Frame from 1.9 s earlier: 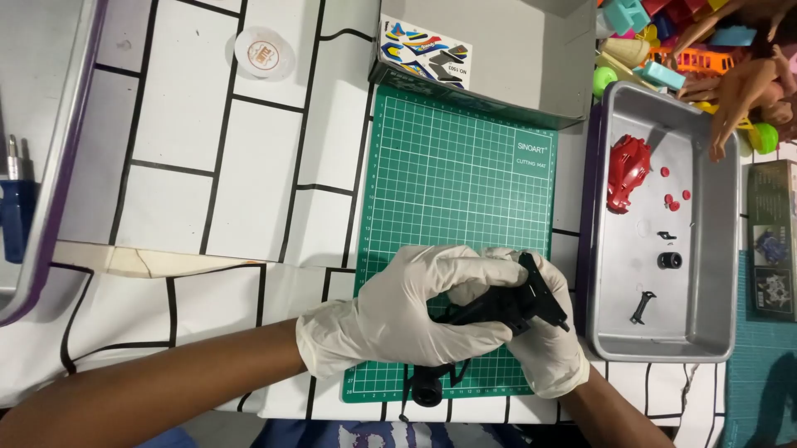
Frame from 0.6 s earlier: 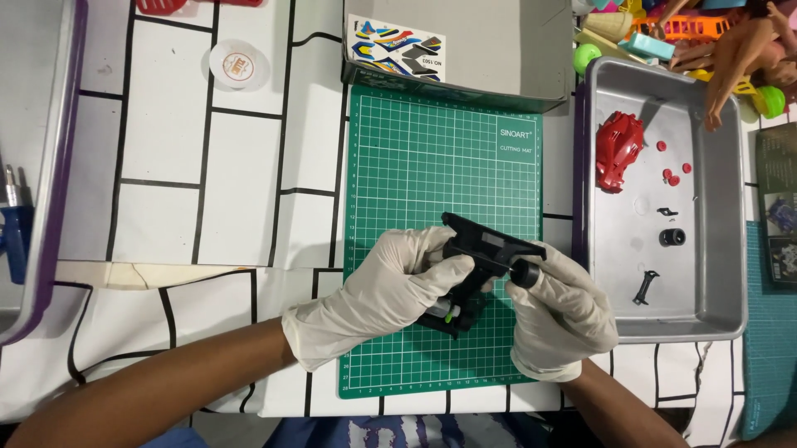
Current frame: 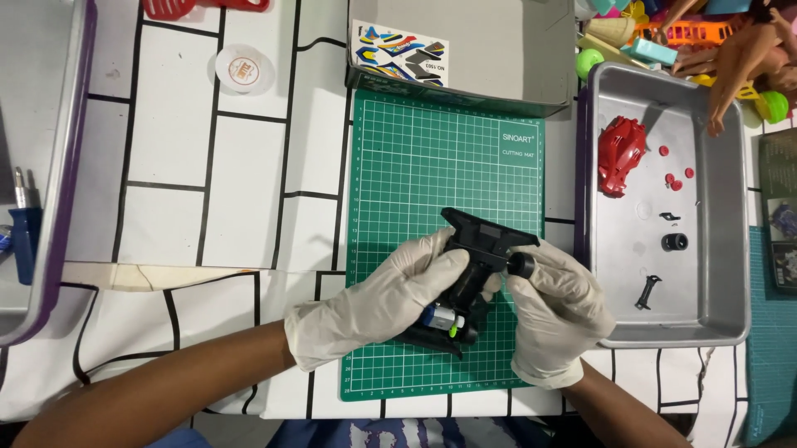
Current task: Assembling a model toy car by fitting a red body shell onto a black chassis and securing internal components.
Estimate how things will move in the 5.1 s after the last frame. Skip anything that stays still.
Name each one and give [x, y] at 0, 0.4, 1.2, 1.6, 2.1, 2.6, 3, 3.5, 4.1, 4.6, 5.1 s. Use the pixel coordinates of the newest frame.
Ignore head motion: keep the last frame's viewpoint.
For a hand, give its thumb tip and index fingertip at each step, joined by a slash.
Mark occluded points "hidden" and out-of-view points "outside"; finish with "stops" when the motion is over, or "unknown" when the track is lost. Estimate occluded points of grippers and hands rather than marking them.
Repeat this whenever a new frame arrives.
black toy car chassis: [468, 281] [467, 298] [465, 286] [463, 306] [480, 312] [478, 321] [477, 323] [477, 327] [467, 263] [474, 260] [497, 283]
black wheel: [521, 264] [521, 255] [532, 282] [507, 270] [479, 257] [480, 263] [485, 266] [498, 262] [514, 256] hidden hidden
left hand: [458, 254]/[480, 233] [467, 277]/[511, 260] [454, 267]/[506, 250] [475, 298]/[511, 249] [484, 329]/[495, 276] [488, 336]/[495, 282] [486, 341]/[499, 284] [492, 345]/[501, 288] [459, 245]/[462, 257] [476, 248]/[464, 242] [475, 307]/[482, 246]
right hand: [511, 265]/[529, 252] [529, 268]/[527, 273] [530, 289]/[543, 306] [523, 267]/[524, 274] [501, 267]/[490, 263] [496, 272]/[486, 264] [504, 285]/[493, 272] [513, 293]/[501, 274] [495, 267]/[510, 253] [487, 280]/[506, 243] [515, 364]/[500, 304]

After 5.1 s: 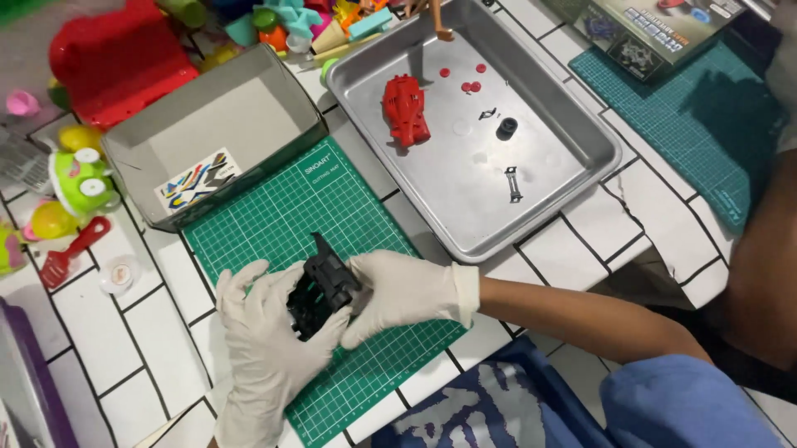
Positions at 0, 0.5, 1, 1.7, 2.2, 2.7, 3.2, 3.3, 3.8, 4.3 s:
black toy car chassis: [323, 289] [328, 301] [345, 310] [325, 310] [339, 307] [314, 304] [307, 302] [306, 304] [292, 297] [308, 280]
black wheel: [507, 128] [510, 129] [526, 102] [364, 269] [363, 275] hidden hidden hidden hidden hidden
left hand: [343, 311]/[302, 269] [356, 330]/[307, 263] [368, 335]/[324, 283] [313, 296]/[313, 287] [366, 322]/[313, 294] [342, 351]/[264, 256] [298, 322]/[262, 278] [297, 321]/[263, 279] [289, 320]/[246, 282] [338, 373]/[308, 303]
right hand: [343, 344]/[334, 302] [495, 145]/[506, 121] [512, 116]/[505, 104] [351, 276]/[339, 266] [354, 282]/[342, 266] [362, 346]/[314, 247] [358, 309]/[307, 245] [358, 312]/[304, 249] [357, 354]/[298, 239] [501, 192]/[508, 160]

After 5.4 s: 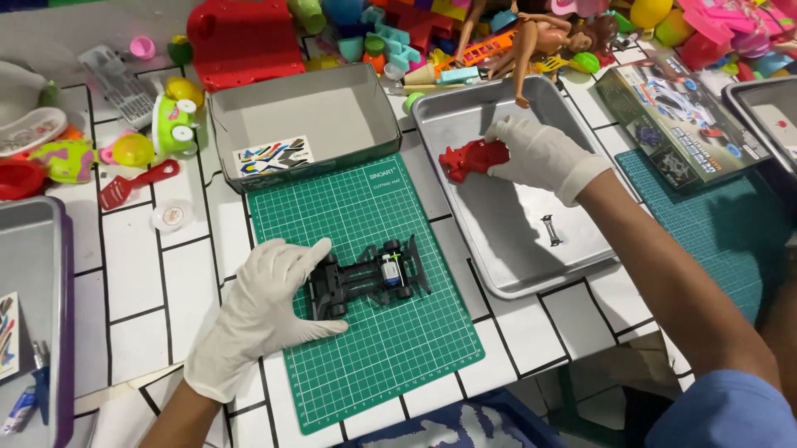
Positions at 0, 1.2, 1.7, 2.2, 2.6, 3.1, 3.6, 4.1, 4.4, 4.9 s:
black toy car chassis: [362, 280] [361, 281] [330, 289] [359, 283] [360, 290] [403, 260] [365, 237] [364, 254] [386, 271] [363, 281]
red car body shell: [477, 157] [432, 220] [360, 274] [361, 270] [371, 267] [390, 257] [359, 235] [369, 270] [384, 281] [360, 287]
left hand: [349, 326]/[330, 240] [333, 336]/[315, 247] [338, 331]/[315, 250] [337, 328]/[322, 243] [354, 324]/[339, 250] [390, 290]/[374, 250] [376, 276]/[333, 217] [382, 291]/[361, 269] [330, 280]/[382, 291] [333, 311]/[356, 293]
right hand: [492, 172]/[483, 134] [458, 245]/[439, 199] [381, 296]/[364, 254] [415, 273]/[420, 244] [396, 285]/[387, 239] [422, 269]/[441, 248] [382, 245]/[402, 207] [377, 277]/[392, 229] [390, 287]/[401, 235] [375, 280]/[373, 227]

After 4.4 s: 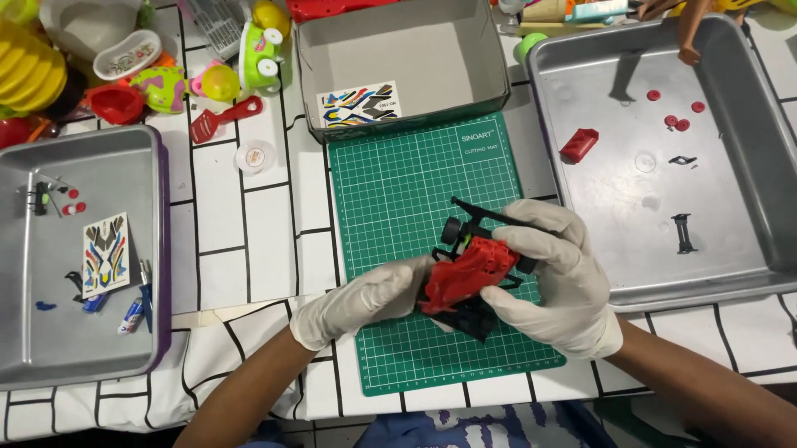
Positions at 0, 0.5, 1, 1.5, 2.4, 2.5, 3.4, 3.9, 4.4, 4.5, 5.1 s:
black toy car chassis: [473, 268] [442, 268] [427, 261] [424, 270] [410, 273] [411, 275] [422, 301] [419, 319] [451, 349] [458, 344] [451, 356]
red car body shell: [467, 274] [434, 270] [431, 268] [439, 282] [424, 304] [425, 307] [424, 325] [430, 334] [453, 362] stops
left hand: [409, 268]/[461, 280] [402, 289]/[428, 272] [411, 280]/[451, 265] [408, 290]/[426, 251] [401, 317]/[423, 242] [403, 323]/[424, 245] [408, 291]/[397, 258] [438, 341]/[430, 270] [452, 356]/[427, 271] [446, 351]/[426, 275] [440, 316]/[470, 309]
right hand: [474, 285]/[498, 229] [455, 270]/[465, 213] [412, 324]/[452, 226] [421, 341]/[446, 265] [414, 353]/[428, 313] [415, 348]/[430, 317] [446, 338]/[432, 340] [457, 375]/[513, 282] [447, 372]/[444, 320] [455, 371]/[465, 320] [429, 370]/[390, 331]

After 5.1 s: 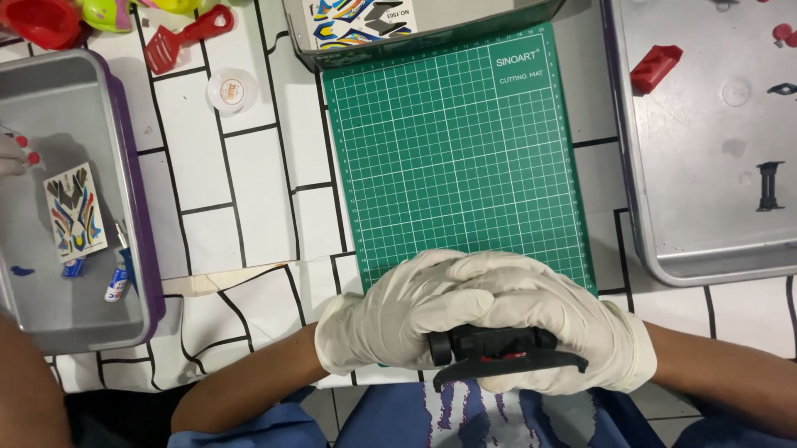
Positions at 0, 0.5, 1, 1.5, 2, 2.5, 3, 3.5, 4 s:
left hand: [478, 296]/[510, 282] [472, 322]/[495, 290] [461, 306]/[490, 305] [481, 312]/[496, 299] [472, 312]/[493, 297] [461, 306]/[506, 296] [469, 333]/[498, 296] [471, 315]/[494, 295] [493, 344]/[514, 271]
right hand: [477, 379]/[423, 321] [480, 388]/[418, 317] [479, 374]/[426, 317] [506, 372]/[424, 318] [483, 389]/[432, 319] [484, 382]/[433, 317] [483, 389]/[427, 312] [486, 388]/[433, 309] [487, 376]/[421, 307]

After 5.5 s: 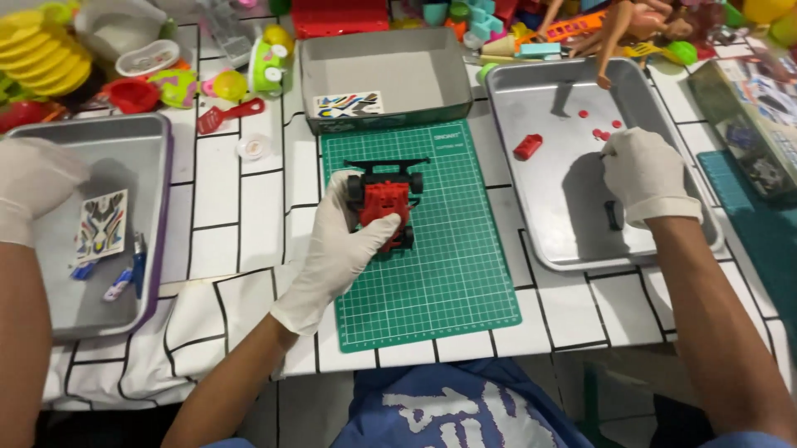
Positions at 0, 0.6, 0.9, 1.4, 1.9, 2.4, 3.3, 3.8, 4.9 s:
black toy car chassis: [385, 199] [392, 173] [390, 182] [383, 182] [375, 182] [367, 190] [373, 211] [361, 172] [388, 241]
red car body shell: [384, 207] [398, 187] [396, 195] [386, 199] [381, 200] [375, 200] [369, 192] [366, 187] [374, 234]
small black body clip: [604, 154] [509, 175] [419, 180] hidden hidden hidden hidden hidden hidden
small red plastic car part: [528, 146] [528, 146] [528, 146] [528, 146] [528, 146] [528, 146] [528, 146] [528, 146] [540, 158]
left hand: [398, 215]/[370, 191] [391, 189]/[382, 168] [388, 189]/[373, 167] [378, 190]/[363, 162] [374, 187]/[356, 171] [378, 192]/[360, 196] [398, 221]/[376, 217] [374, 180]/[364, 162] [388, 236]/[388, 186]
right hand: [618, 160]/[606, 159] [510, 171]/[513, 159] [423, 179]/[424, 174] [407, 193]/[409, 189] [406, 215]/[382, 193] [408, 201]/[399, 178] [393, 211]/[373, 199] [422, 204]/[418, 143] [543, 171]/[532, 158]

